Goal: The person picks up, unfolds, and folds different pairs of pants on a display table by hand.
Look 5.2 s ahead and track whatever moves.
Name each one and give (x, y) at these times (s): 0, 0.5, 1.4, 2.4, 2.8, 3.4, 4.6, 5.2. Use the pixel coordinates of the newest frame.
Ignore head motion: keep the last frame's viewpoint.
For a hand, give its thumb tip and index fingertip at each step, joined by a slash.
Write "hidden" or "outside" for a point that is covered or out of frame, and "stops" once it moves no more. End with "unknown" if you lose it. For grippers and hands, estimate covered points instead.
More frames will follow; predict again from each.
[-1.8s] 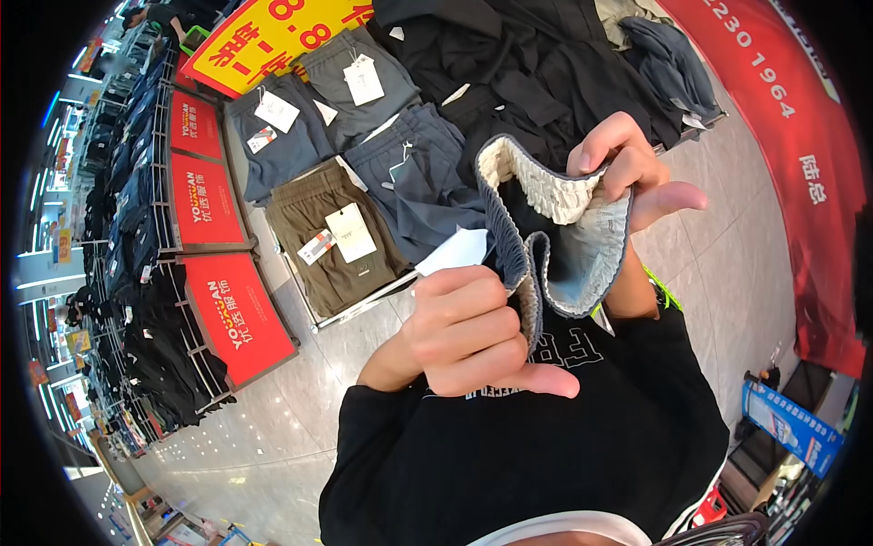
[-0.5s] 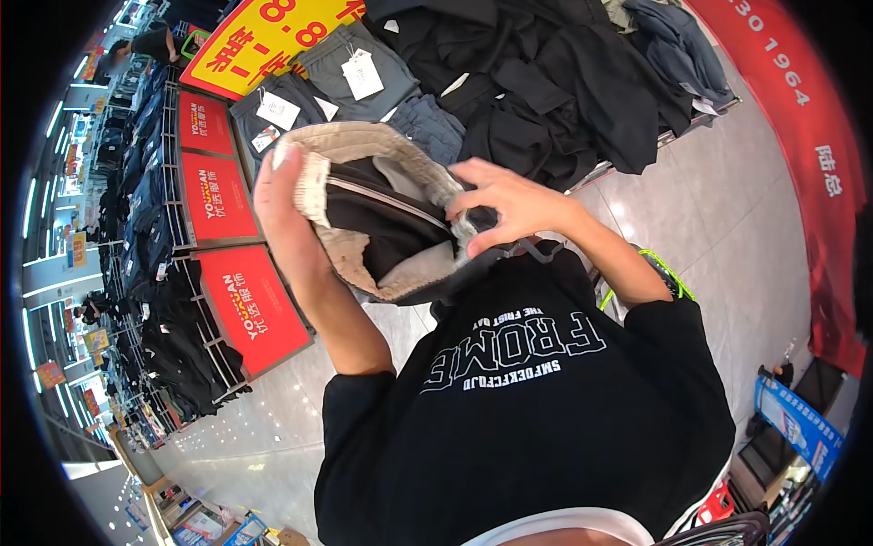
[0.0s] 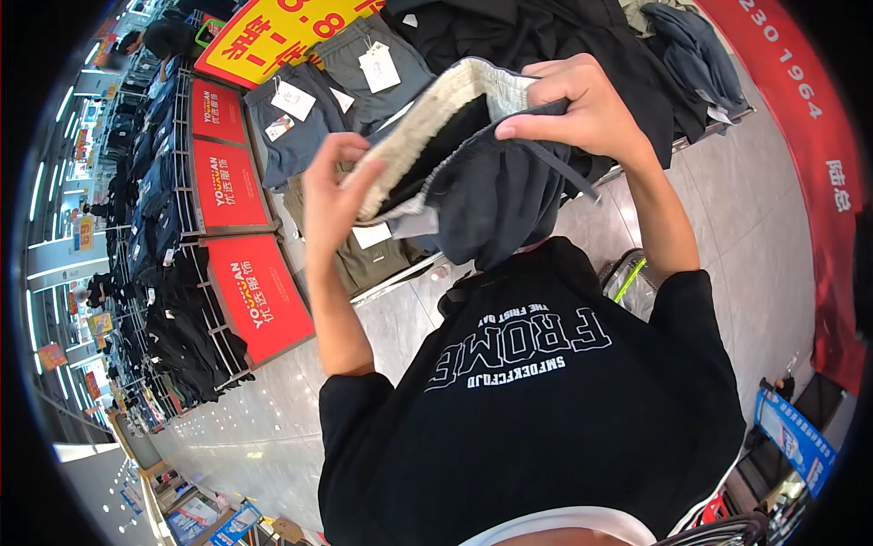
blue-gray fleece-lined pants: (484, 184) (507, 165) (494, 190) (396, 234) (409, 192) (420, 198) (452, 174) (285, 237)
left hand: (379, 161)/(362, 140) (416, 203)/(413, 180) (491, 210)/(464, 138) (268, 264)/(271, 243) (313, 203)/(295, 161) (342, 182)/(330, 157) (439, 190)/(395, 131) (99, 253)/(95, 242)
right hand: (510, 132)/(556, 116) (538, 111)/(591, 100) (442, 147)/(479, 123) (413, 161)/(408, 168) (442, 125)/(446, 106) (446, 151)/(452, 123) (543, 95)/(493, 57) (443, 277)/(419, 266)

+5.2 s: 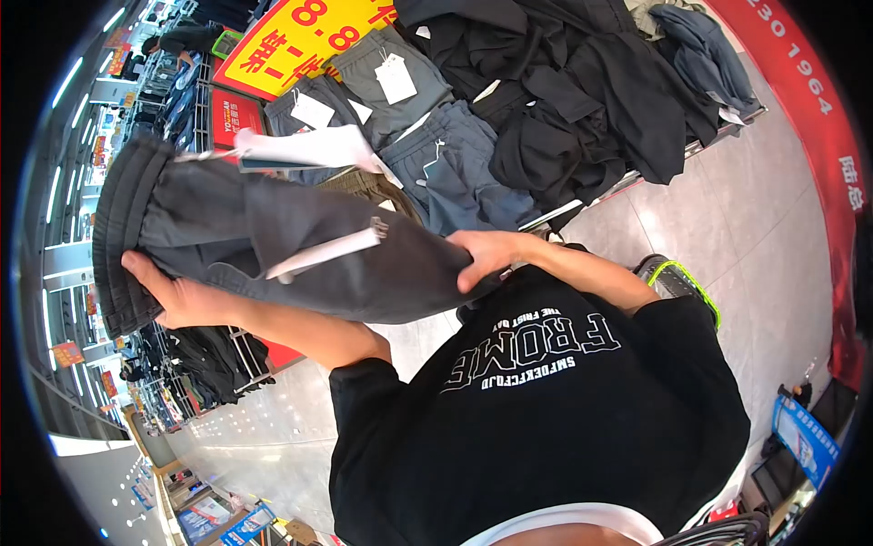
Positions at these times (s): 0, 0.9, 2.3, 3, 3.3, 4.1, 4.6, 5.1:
blue-gray fleece-lined pants: (307, 246) (438, 212) (422, 226) (437, 217) (486, 185) (535, 166) (532, 167) (506, 182)
left hand: (128, 257)/(123, 247) (327, 276)/(322, 285) (410, 225)/(411, 215) (428, 210)/(422, 192) (462, 217)/(436, 193) (502, 150)/(496, 149) (514, 152)/(509, 149) (456, 167)/(450, 165)
right hand: (457, 284)/(436, 273) (526, 167)/(545, 139) (488, 229)/(493, 188) (528, 158)/(536, 160) (653, 100)/(668, 110) (675, 79)/(680, 83) (662, 101)/(668, 94) (674, 117)/(675, 119)

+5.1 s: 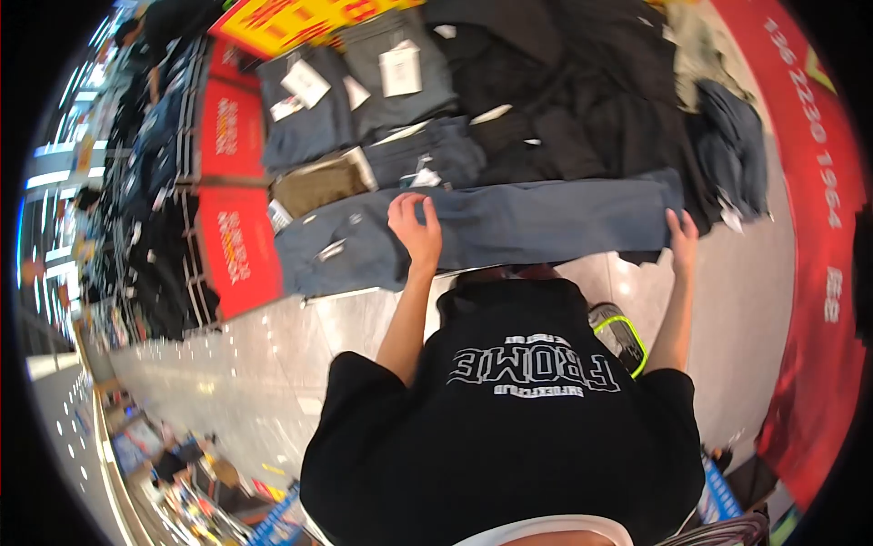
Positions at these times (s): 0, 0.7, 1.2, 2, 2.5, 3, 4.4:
blue-gray fleece-lined pants: (477, 227) (423, 232) (385, 299) (441, 197) (465, 192) (482, 185) (481, 182)
left hand: (431, 201)/(425, 198) (294, 276)/(297, 282) (225, 343)/(227, 331) (313, 230)/(294, 245) (345, 253)/(321, 268) (345, 260)/(345, 266) (345, 259)/(350, 266)
right hand: (672, 209)/(673, 208) (688, 193)/(677, 191) (743, 228)/(751, 219) (652, 148)/(665, 150) (655, 165)/(680, 161) (657, 162)/(678, 162) (680, 147)/(685, 157)

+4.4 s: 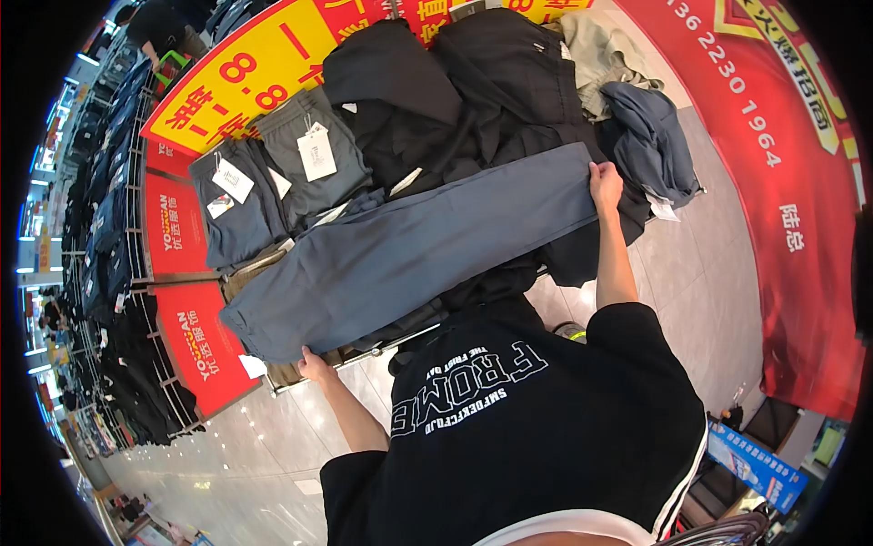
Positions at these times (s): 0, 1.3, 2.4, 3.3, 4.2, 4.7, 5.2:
blue-gray fleece-lined pants: (409, 250) (400, 262) (338, 297) (398, 267) (407, 280) (420, 269) (370, 270)
left hand: (303, 346)/(309, 350) (402, 277)/(391, 264) (255, 357)/(260, 342) (373, 289)/(349, 286) (380, 313)/(371, 302) (436, 332)/(425, 316) (405, 338)/(405, 335)
right hand: (593, 161)/(601, 169) (560, 159)/(552, 161) (422, 260)/(423, 266) (450, 242)/(447, 239) (463, 263)/(463, 247) (433, 225)/(423, 202) (360, 212)/(367, 175)

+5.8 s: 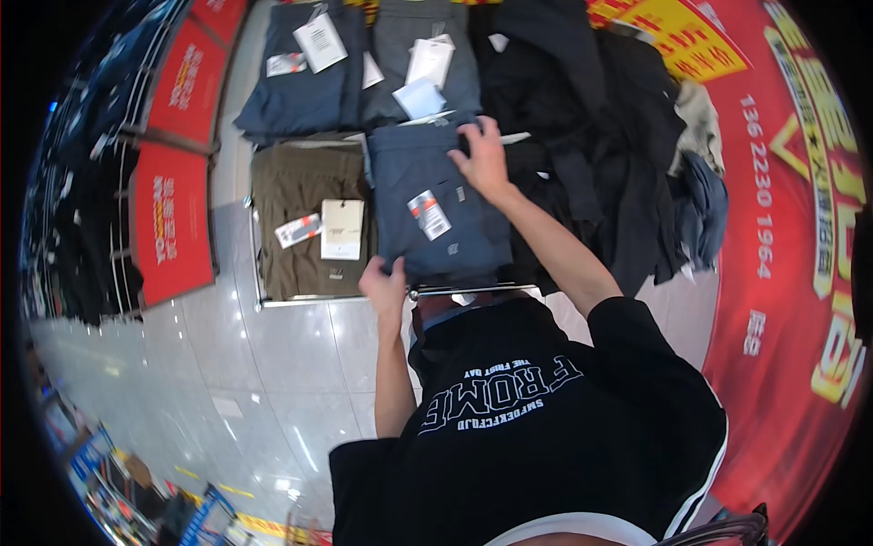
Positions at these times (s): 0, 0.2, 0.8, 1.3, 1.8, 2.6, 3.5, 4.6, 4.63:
blue-gray fleece-lined pants: (436, 202) (428, 210) (462, 206) stops
black pants with small logo: (546, 205) (546, 205) (546, 205) (608, 232) (644, 283) (604, 369) (604, 390) (601, 374) (599, 374)
black pants: (630, 96) (630, 96) (630, 96) (630, 96) (692, 142) (650, 128) (648, 128) (666, 129) (660, 124)
left hand: (400, 260)/(385, 263) (392, 274)/(373, 267) (527, 244)/(515, 226) (558, 248)/(556, 218) (611, 284)/(601, 245) (546, 334)/(578, 336) (555, 344)/(592, 345) (567, 306)/(601, 310) (566, 305)/(600, 310)
right hand: (453, 155)/(461, 131) (449, 177)/(458, 155) (551, 209)/(559, 203) (641, 287)/(647, 283) (640, 368)/(642, 357) (582, 204)/(576, 212) (603, 222)/(598, 224) (745, 196)/(739, 179) (751, 199)/(743, 179)

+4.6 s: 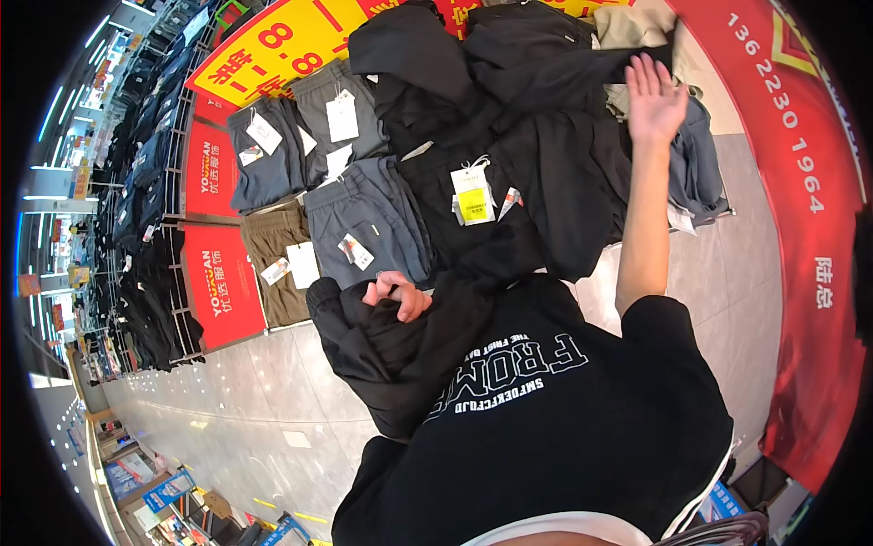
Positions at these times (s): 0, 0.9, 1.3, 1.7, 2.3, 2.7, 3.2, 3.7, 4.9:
black pants with small logo: (398, 348) (465, 266) (487, 259) (478, 231) (454, 235) (470, 232) (461, 266) (446, 294) (446, 282)
left hand: (366, 284)/(400, 283) (445, 250)/(462, 249) (380, 256)/(391, 247) (464, 230)/(432, 230) (306, 227)/(323, 215) (350, 236)/(394, 240) (399, 227)/(450, 231) (324, 260)/(368, 280) (354, 222)/(429, 168)
right hand: (681, 83)/(656, 64) (468, 270)/(443, 238) (474, 244)/(463, 206) (481, 225)/(474, 191) (515, 222)/(504, 195) (509, 209)/(498, 180) (460, 289)/(433, 257) (474, 296)/(452, 254) (417, 224)/(436, 184)

